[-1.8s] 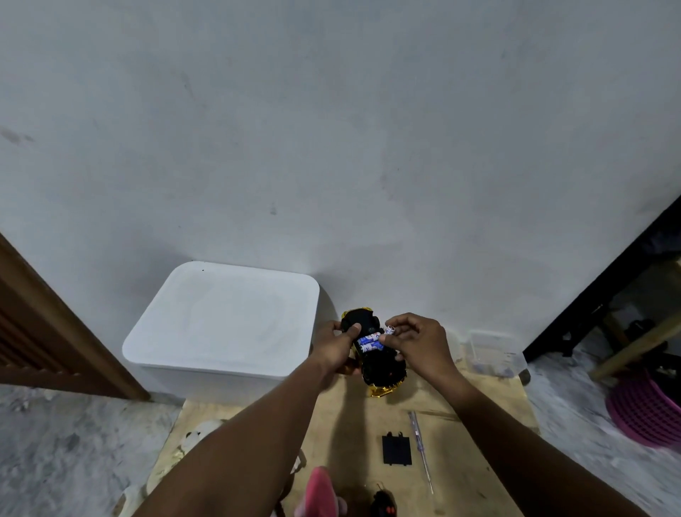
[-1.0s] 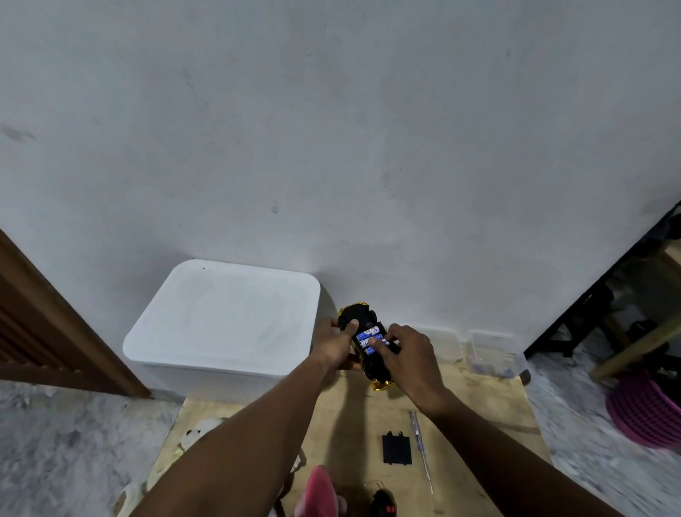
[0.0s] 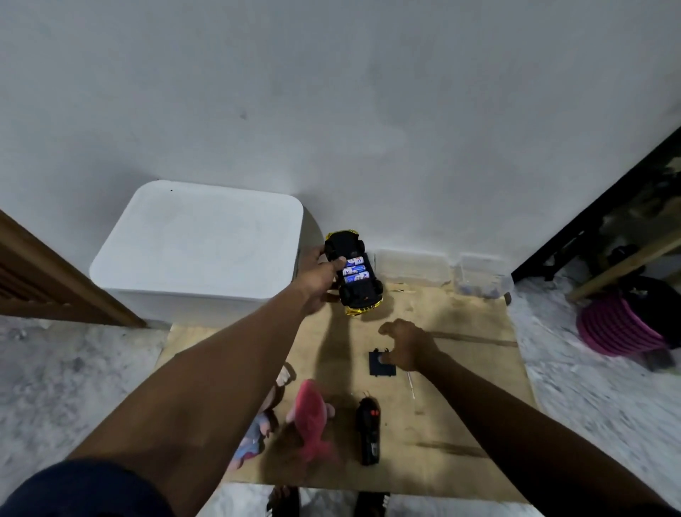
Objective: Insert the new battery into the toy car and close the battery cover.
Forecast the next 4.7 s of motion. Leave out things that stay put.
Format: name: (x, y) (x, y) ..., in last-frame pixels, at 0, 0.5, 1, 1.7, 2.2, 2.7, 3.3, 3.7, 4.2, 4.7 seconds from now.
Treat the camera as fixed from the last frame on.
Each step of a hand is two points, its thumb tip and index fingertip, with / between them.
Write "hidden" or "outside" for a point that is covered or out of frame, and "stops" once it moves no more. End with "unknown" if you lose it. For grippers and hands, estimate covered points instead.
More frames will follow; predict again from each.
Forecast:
black battery cover: (381, 364) (379, 360) (383, 335) (363, 255) (358, 264) (359, 268) (353, 264) stops
left hand: (345, 263)/(335, 252) (343, 274)/(337, 261) (344, 267)/(337, 256) (342, 247)/(344, 249) stops
right hand: (381, 360)/(382, 332) (382, 372)/(382, 349) (388, 330)/(388, 329) (376, 245)/(369, 245) (368, 253)/(361, 252) (370, 256)/(361, 258) (357, 262)/(355, 247) (358, 263)/(360, 248) (363, 255)/(362, 251) (364, 252)/(363, 251)

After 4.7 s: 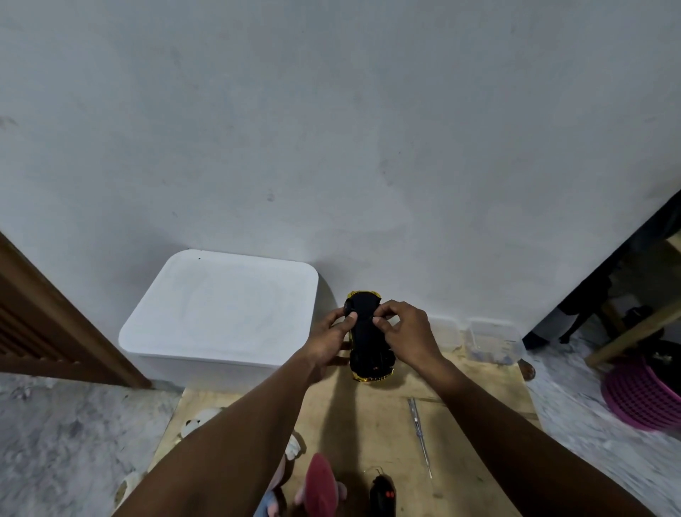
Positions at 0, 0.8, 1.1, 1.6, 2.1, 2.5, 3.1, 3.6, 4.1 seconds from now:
gold toy car with black underside: (368, 336) (365, 341) (369, 350) (364, 349) stops
black battery cover: (368, 336) (366, 342) (370, 350) (366, 349) stops
clear-handled screwdriver: (420, 435) (420, 435) (420, 435) (421, 434) (409, 296) (387, 275) (384, 286) (376, 295) (381, 294)
left hand: (356, 314)/(357, 311) (362, 327)/(349, 306) (364, 333)/(357, 302) (357, 329)/(374, 324) (361, 324)/(376, 323) (366, 321)/(374, 319) stops
right hand: (376, 318)/(375, 317) (377, 325)/(378, 318) (404, 330)/(402, 330) (413, 429)/(415, 406) (411, 300)/(426, 264) (390, 285)/(403, 242) (390, 294)/(395, 254) (379, 295)/(384, 262) (379, 295)/(389, 269)

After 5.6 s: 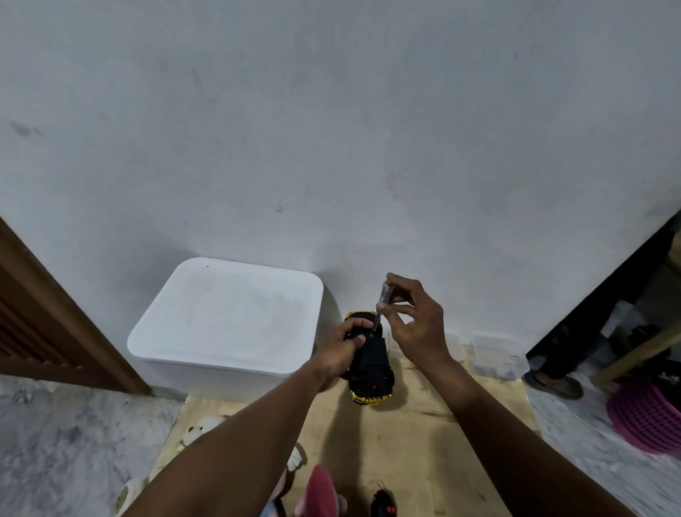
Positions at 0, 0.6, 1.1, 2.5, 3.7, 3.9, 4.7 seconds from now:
gold toy car with black underside: (368, 358) (365, 359) (368, 357) (366, 352) (367, 352) (371, 349) (369, 372)
black battery cover: (369, 355) (366, 356) (370, 354) (368, 350) (369, 349) (372, 347) (377, 371)
clear-handled screwdriver: (381, 305) (379, 306) (380, 306) (379, 301) (385, 298) (397, 296) (417, 301)
left hand: (361, 335)/(373, 326) (358, 336)/(369, 327) (360, 334)/(373, 325) (358, 328)/(372, 320) (358, 338)/(368, 312) (367, 340)/(345, 306) (381, 357)/(361, 344)
right hand: (382, 307)/(388, 276) (384, 305)/(388, 281) (378, 305)/(386, 276) (378, 297)/(386, 273) (384, 299)/(393, 273) (396, 294)/(413, 269) (419, 297)/(438, 269)

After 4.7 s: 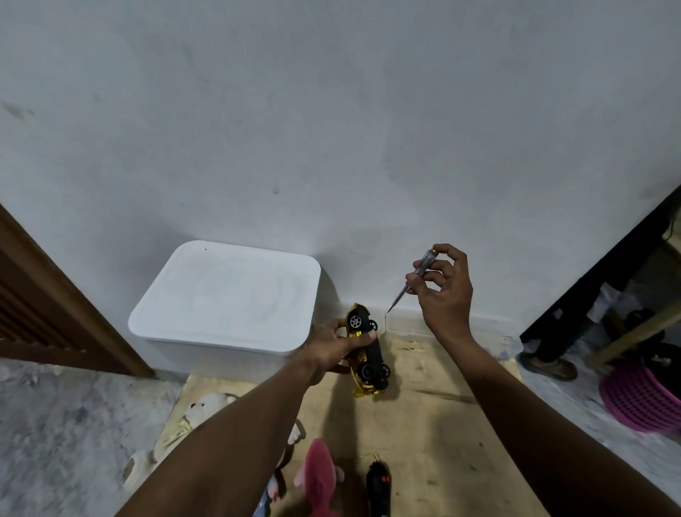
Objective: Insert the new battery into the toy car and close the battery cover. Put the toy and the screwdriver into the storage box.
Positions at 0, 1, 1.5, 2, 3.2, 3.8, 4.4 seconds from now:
gold toy car with black underside: (366, 351) (355, 385) (349, 393) (341, 389) stops
clear-handled screwdriver: (412, 280) (405, 317) (389, 330) (366, 318) (379, 306) (366, 346) (357, 327)
left hand: (377, 335)/(358, 324) (371, 378)/(346, 350) (369, 388)/(333, 360) (352, 345)/(347, 322) (338, 310)/(344, 299) (336, 315)/(341, 301) (340, 295)/(347, 286)
right hand: (414, 276)/(433, 249) (404, 315)/(415, 287) (386, 329)/(392, 301) (367, 333)/(363, 315) (377, 321)/(379, 303) (374, 362)/(358, 328) (365, 339)/(359, 326)

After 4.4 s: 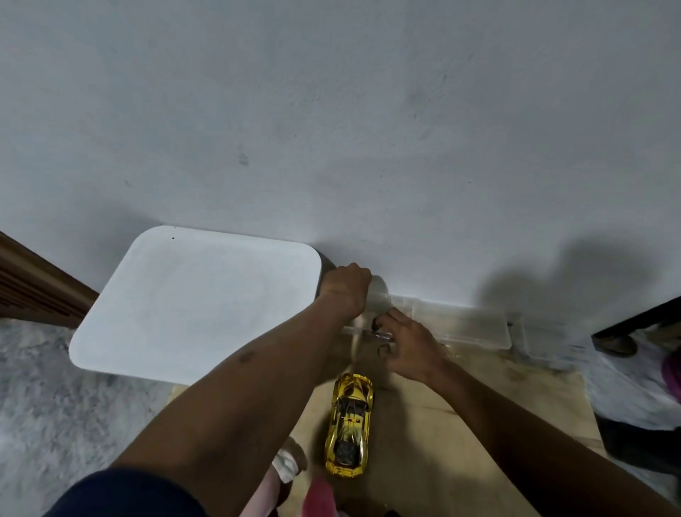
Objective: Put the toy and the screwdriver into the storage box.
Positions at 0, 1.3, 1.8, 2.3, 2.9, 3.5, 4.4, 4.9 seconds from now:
white storage box lid: (202, 304) (202, 304) (202, 304) (202, 304) (202, 304) (211, 309) (191, 297) (269, 322)
left hand: (350, 294)/(360, 280) (352, 353)/(359, 304) (345, 344)/(360, 300) (413, 329)/(396, 307) (169, 282)/(148, 266) (110, 299)/(106, 306) (73, 279)/(86, 287) (138, 282)/(143, 303)
right hand: (382, 351)/(375, 331) (388, 343)/(379, 315) (394, 340)/(379, 318) (408, 331)/(399, 317) (294, 299)/(319, 293) (283, 307)/(306, 307) (281, 291)/(295, 298) (378, 281)/(390, 314)

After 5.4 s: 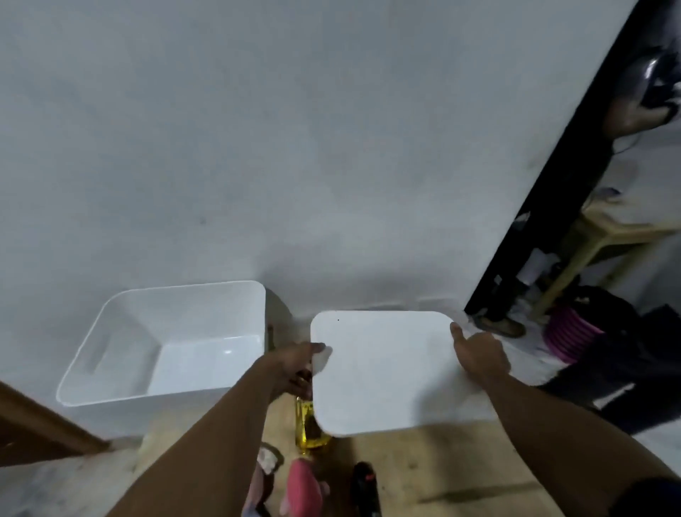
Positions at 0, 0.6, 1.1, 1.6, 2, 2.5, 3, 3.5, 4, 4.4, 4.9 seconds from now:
white storage box lid: (392, 371) (431, 403) (429, 401) (413, 394) (413, 394) (413, 394) (413, 394) (413, 394) hidden hidden hidden
white teddy bear: (164, 488) (164, 488) (164, 488) (164, 488) (164, 488) (165, 506) outside (48, 451) (144, 329) (183, 358) (182, 365)
pink plush in blue outfit: (257, 485) (257, 485) (257, 485) (257, 485) (257, 485) (230, 507) (228, 509) (137, 444) (201, 330) (225, 357) (232, 366)
left hand: (324, 346)/(319, 370) (377, 386)/(366, 395) (364, 390)/(363, 404) (334, 387)/(337, 395) (218, 426)/(224, 424) (183, 499)/(150, 460) (179, 494)/(150, 460) (66, 425)/(10, 404) (158, 309)/(133, 297) (183, 346)/(163, 336) (180, 348)/(165, 336)
right hand: (455, 323)/(475, 345) (474, 370)/(485, 391) (476, 374)/(484, 391) (418, 370)/(414, 368) (269, 425)/(264, 417) (196, 508)/(230, 450) (194, 510)/(222, 450) (104, 453)/(122, 376) (176, 328)/(190, 289) (198, 361)/(209, 332) (199, 360)/(210, 332)

